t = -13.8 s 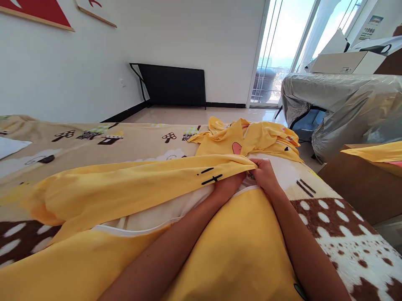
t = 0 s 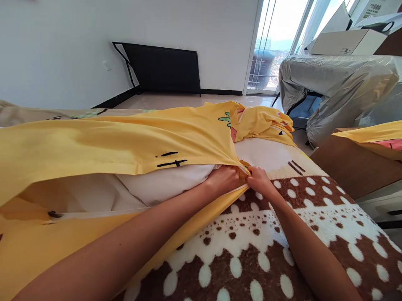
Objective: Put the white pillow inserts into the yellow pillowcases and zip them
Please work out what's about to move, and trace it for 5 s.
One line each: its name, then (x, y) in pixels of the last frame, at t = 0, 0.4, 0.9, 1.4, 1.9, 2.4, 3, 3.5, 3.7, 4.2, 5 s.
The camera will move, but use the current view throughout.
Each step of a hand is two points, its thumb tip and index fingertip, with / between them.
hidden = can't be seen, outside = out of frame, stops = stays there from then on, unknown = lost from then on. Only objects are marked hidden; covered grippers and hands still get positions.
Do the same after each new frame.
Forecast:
yellow carrot-print pillowcase: (129, 166) (133, 166) (141, 166) (138, 166) (142, 162) stops
right hand: (251, 179)/(248, 180) (247, 175)/(244, 171) (241, 173)/(240, 169) (241, 169)/(241, 165) (240, 166)/(240, 164) (240, 169)/(240, 167) (239, 164)/(240, 165) (237, 166)/(238, 166) (238, 164)/(241, 166) (235, 168)/(239, 168) (238, 165)/(237, 166)

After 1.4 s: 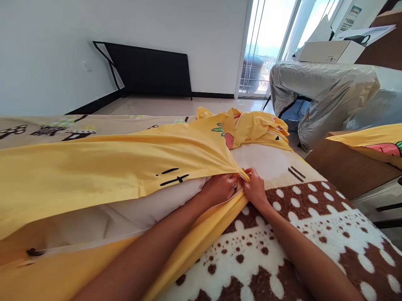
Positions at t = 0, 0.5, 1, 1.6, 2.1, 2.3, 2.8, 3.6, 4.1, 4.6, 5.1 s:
left hand: (232, 185)/(236, 183) (234, 190)/(242, 183) (237, 183)/(245, 178) (230, 190)/(242, 186) (231, 189)/(247, 183) (231, 191)/(244, 188) (232, 188)/(242, 181) (234, 171)/(238, 170) (238, 182)/(242, 180) (238, 186)/(244, 177) (242, 182)/(248, 178)

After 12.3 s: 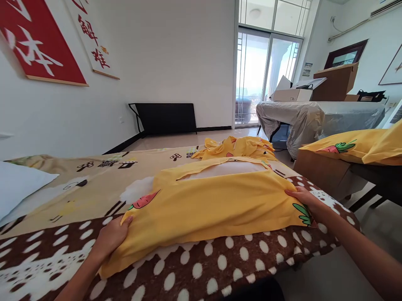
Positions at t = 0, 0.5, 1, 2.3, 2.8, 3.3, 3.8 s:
yellow carrot-print pillowcase: (214, 207) (218, 205) (220, 197) (212, 197) (215, 197) (207, 192) (197, 187)
white pillow insert: (226, 170) (224, 169) (222, 171) (214, 168) (220, 169) (219, 162) hidden
right hand: (283, 192)/(285, 195) (271, 180)/(271, 185) (277, 175)/(278, 175) (244, 164)/(247, 167) (253, 167)/(252, 163) (252, 164)/(252, 163) (245, 152)/(248, 153)

